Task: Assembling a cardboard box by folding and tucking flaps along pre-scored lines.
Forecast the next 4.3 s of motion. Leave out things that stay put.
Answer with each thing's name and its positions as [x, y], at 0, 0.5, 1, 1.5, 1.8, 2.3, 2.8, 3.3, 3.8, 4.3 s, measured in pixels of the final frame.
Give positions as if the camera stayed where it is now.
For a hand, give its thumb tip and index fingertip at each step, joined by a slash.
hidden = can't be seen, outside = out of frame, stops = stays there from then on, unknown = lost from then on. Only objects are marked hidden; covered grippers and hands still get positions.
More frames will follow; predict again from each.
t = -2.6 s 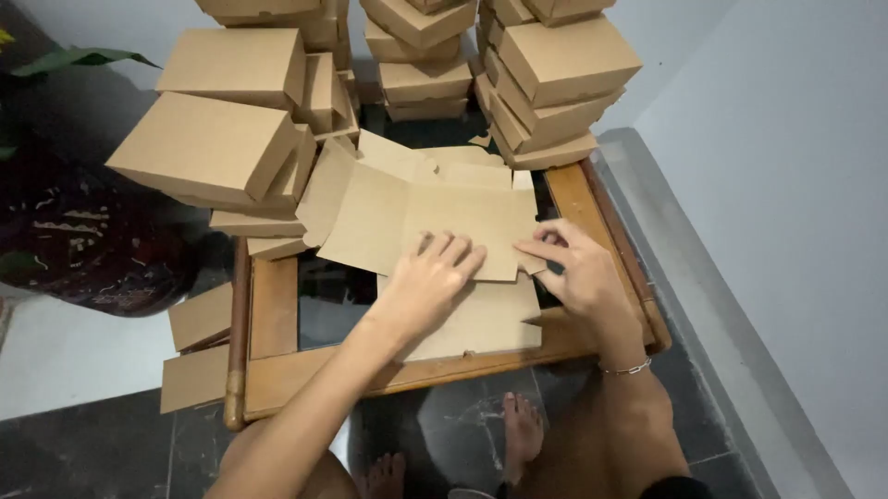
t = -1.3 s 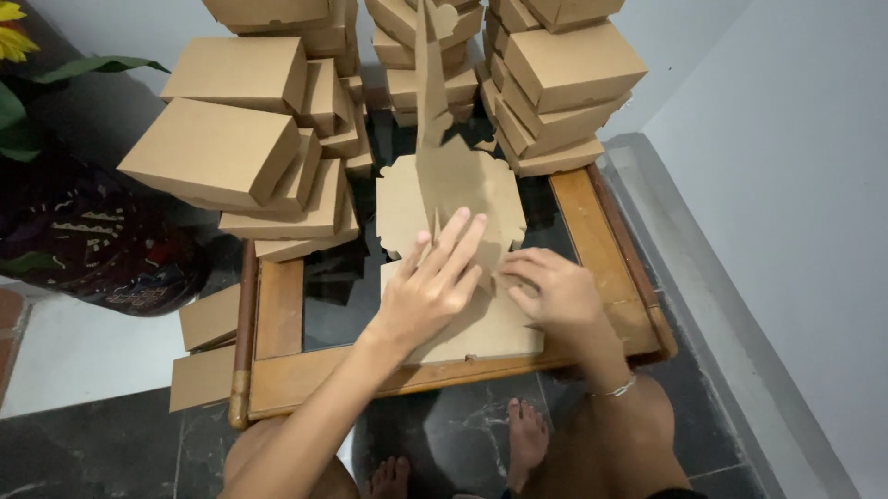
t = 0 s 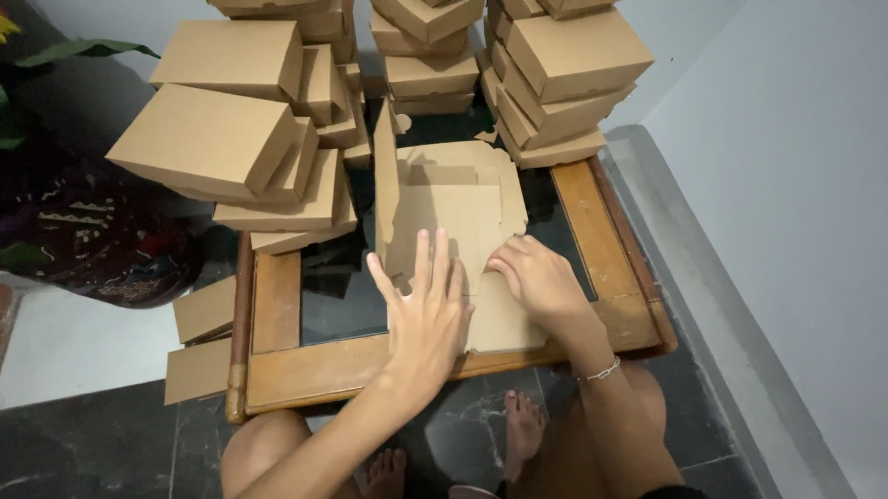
flat brown cardboard box blank: [409, 226] [395, 227] [392, 230] [393, 229] [394, 229] [398, 228] [397, 226] [413, 229] [427, 230] [432, 230]
left hand: [464, 308]/[451, 263] [486, 322]/[469, 280] [489, 321]/[468, 278] [487, 321]/[469, 279] [489, 318]/[470, 277] [490, 317]/[471, 276] [488, 316]/[473, 276] [487, 322]/[491, 283] [472, 309]/[476, 277] [479, 304]/[483, 270]
right hand: [489, 260]/[494, 270] [489, 273]/[499, 256] [498, 268]/[508, 240] [501, 274]/[510, 246] [492, 274]/[509, 243] [494, 274]/[506, 247] [499, 275]/[504, 251] [516, 270]/[528, 270] [526, 270]/[542, 248] [535, 257]/[551, 217]

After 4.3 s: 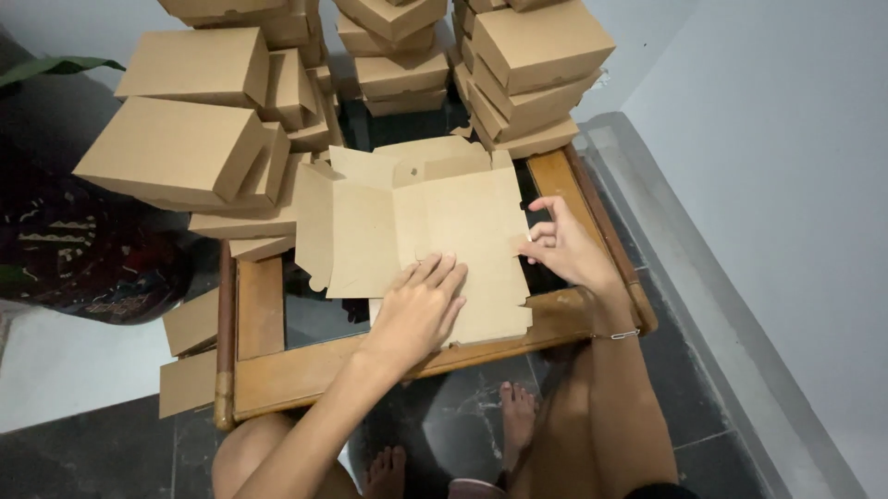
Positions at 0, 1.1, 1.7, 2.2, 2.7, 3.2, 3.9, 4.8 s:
right hand: [518, 249]/[532, 209] [483, 293]/[483, 256] [482, 292]/[482, 263] [497, 295]/[498, 259] [496, 288]/[495, 261] [502, 290]/[499, 262] [507, 269]/[499, 262] [498, 291]/[498, 266]

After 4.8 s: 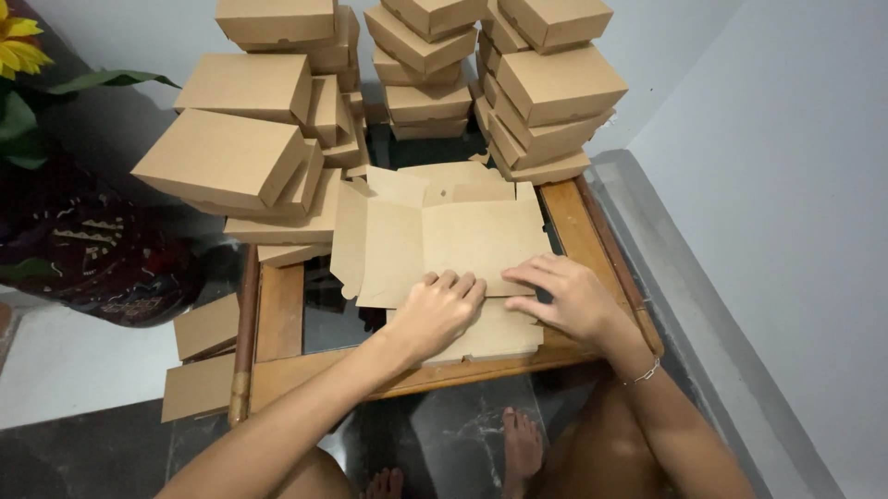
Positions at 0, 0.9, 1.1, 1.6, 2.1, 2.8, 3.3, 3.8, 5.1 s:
left hand: [475, 299]/[476, 286] [484, 295]/[476, 286] [486, 290]/[477, 286] [480, 281]/[473, 284] [475, 268]/[478, 270] [482, 280]/[482, 271] [482, 279]/[479, 273] [483, 280]/[479, 267] [503, 324]/[495, 264]
right hand: [509, 304]/[508, 280] [528, 293]/[528, 287] [518, 295]/[519, 285] [514, 276]/[521, 285] [512, 267]/[516, 273] [509, 269]/[510, 267] [511, 270]/[512, 265] [511, 288]/[507, 274] [498, 317]/[498, 269]

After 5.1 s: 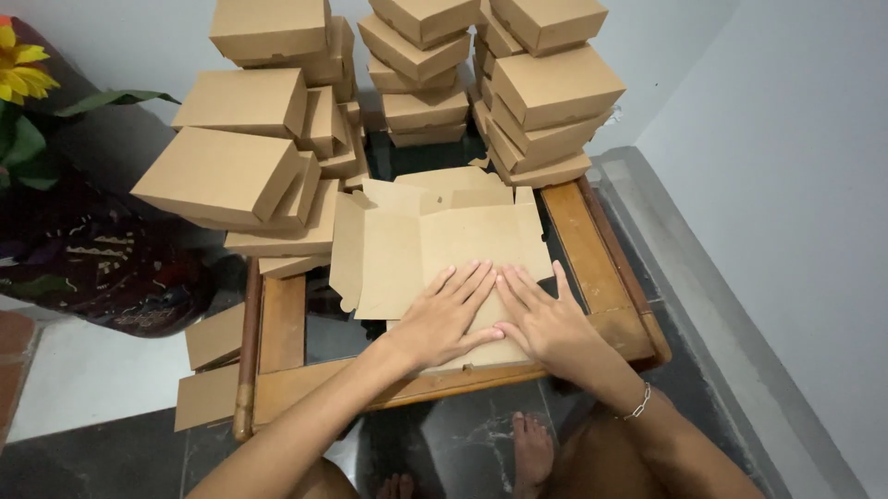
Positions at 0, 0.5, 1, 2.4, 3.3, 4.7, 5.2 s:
flat brown cardboard box blank: [440, 248] [438, 248] [436, 248] [433, 254] [435, 250] [450, 258] [455, 259]
left hand: [501, 337]/[493, 274] [497, 337]/[483, 276] [473, 325]/[471, 275] [461, 323]/[464, 280] [449, 322]/[451, 272] [415, 333]/[427, 303] [409, 324]/[419, 300]
right hand: [496, 329]/[496, 280] [499, 325]/[504, 279] [515, 320]/[525, 281] [464, 324]/[464, 300] [525, 296]/[526, 288] [468, 326]/[468, 295] [464, 328]/[467, 292]

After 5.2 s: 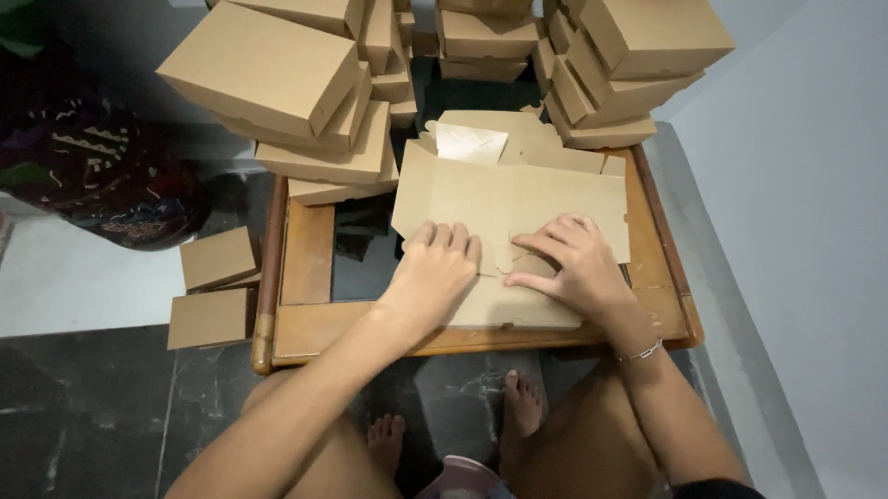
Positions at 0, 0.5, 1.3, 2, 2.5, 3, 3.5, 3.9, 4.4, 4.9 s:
left hand: [446, 267]/[462, 244] [477, 251]/[484, 236] [501, 286]/[508, 240] [508, 281]/[511, 238] [510, 281]/[512, 236] [512, 284]/[508, 238] [512, 281]/[511, 233] [509, 278]/[507, 231] [505, 281]/[507, 232] [497, 282]/[496, 231]
right hand: [507, 279]/[517, 241] [519, 267]/[523, 240] [524, 238]/[528, 243] [522, 241]/[526, 210] [521, 261]/[526, 241] [513, 275]/[515, 247] [518, 268]/[517, 253] [512, 262]/[512, 252] [505, 258]/[507, 253] [516, 257]/[522, 257]

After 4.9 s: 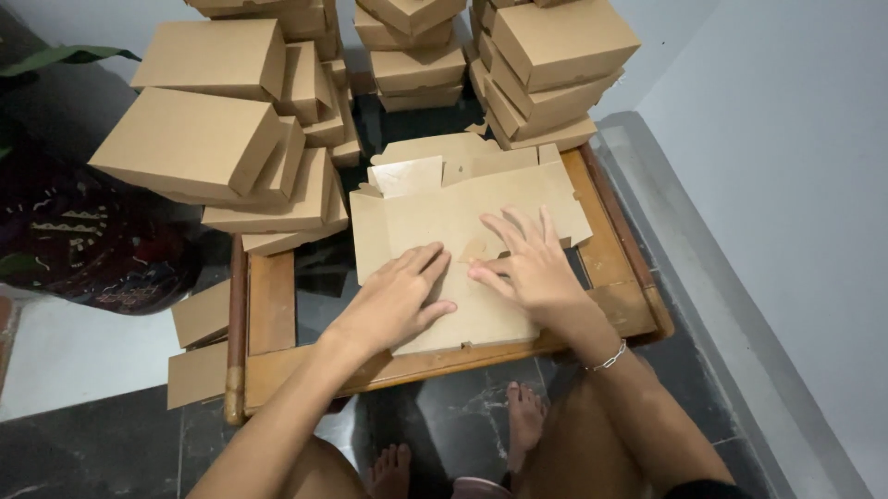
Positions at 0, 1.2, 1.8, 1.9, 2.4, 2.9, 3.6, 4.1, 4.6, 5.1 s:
left hand: [449, 307]/[445, 255] [408, 324]/[405, 259] [400, 317]/[408, 280] [406, 308]/[411, 286] [426, 324]/[414, 278] [416, 287]/[415, 282] [426, 282]/[424, 277] [422, 275]/[418, 277] [418, 269]/[419, 248] [421, 265]/[425, 246]
right hand: [471, 277]/[482, 275] [495, 255]/[481, 231] [444, 318]/[434, 265] [440, 318]/[430, 265] [437, 304]/[431, 276] [450, 287]/[435, 273] [449, 277]/[433, 269] [429, 271]/[422, 257] [428, 269]/[425, 242] [448, 270]/[437, 226]

